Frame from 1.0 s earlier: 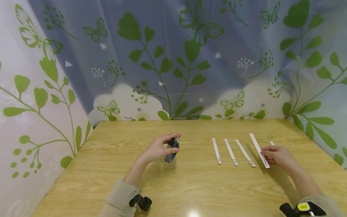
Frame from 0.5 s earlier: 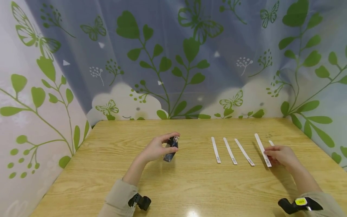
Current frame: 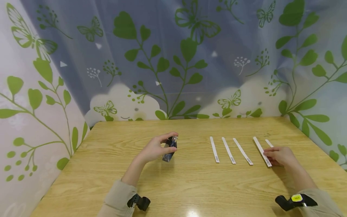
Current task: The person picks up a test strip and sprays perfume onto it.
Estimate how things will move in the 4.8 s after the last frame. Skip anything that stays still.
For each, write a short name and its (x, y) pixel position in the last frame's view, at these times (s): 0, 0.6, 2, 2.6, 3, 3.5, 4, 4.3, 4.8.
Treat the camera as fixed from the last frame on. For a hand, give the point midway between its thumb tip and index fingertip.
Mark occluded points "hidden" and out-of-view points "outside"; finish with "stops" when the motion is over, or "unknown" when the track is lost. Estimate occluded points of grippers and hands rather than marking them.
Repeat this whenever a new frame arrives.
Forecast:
right hand: (257, 152) (259, 152) (258, 144) (243, 139) (238, 140) (239, 145) (239, 148) stops

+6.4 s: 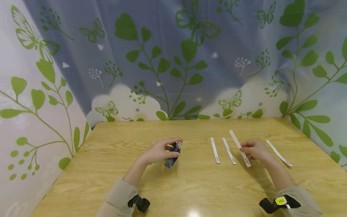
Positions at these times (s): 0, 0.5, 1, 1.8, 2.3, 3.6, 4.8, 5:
white paper test strip: (240, 148) (234, 150) (220, 156) (212, 158) stops
right hand: (236, 146) (229, 149) (216, 153) (208, 156) stops

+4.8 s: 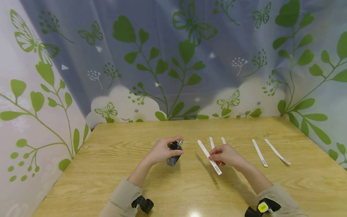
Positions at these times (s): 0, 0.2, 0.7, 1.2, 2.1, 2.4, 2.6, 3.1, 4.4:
white paper test strip: (209, 157) (209, 157) (209, 157) (209, 157) (216, 155) (225, 152) (231, 151) (242, 150) (244, 151)
right hand: (207, 155) (207, 154) (206, 154) (206, 154) (213, 152) (222, 151) (228, 149) (239, 150) (242, 151)

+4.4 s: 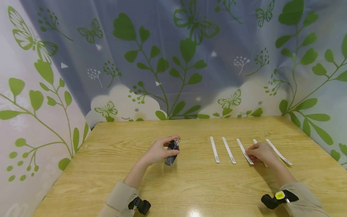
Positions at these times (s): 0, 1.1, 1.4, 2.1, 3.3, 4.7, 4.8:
white paper test strip: (229, 150) (229, 150) (229, 150) (227, 152) (225, 155) (210, 154) (208, 154)
right hand: (243, 151) (232, 140) (226, 144) (225, 149) (229, 150) (212, 149) (210, 149)

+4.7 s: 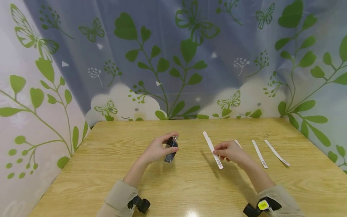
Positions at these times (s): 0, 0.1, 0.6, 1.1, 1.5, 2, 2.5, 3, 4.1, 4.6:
white paper test strip: (213, 150) (211, 149) (207, 151) (206, 151) (205, 152) (206, 152) (205, 153) stops
right hand: (211, 149) (209, 149) (205, 151) (205, 150) (204, 151) stops

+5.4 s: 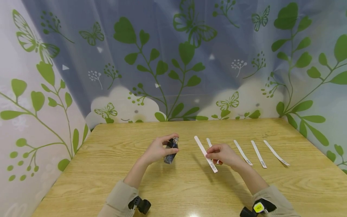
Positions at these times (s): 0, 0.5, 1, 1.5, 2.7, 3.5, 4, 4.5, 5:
white paper test strip: (206, 154) (212, 150) (221, 147) (226, 147) (226, 154) (229, 159) stops
right hand: (204, 153) (210, 149) (219, 146) (225, 148) (226, 152) (224, 141) (213, 142) (211, 147) (212, 150)

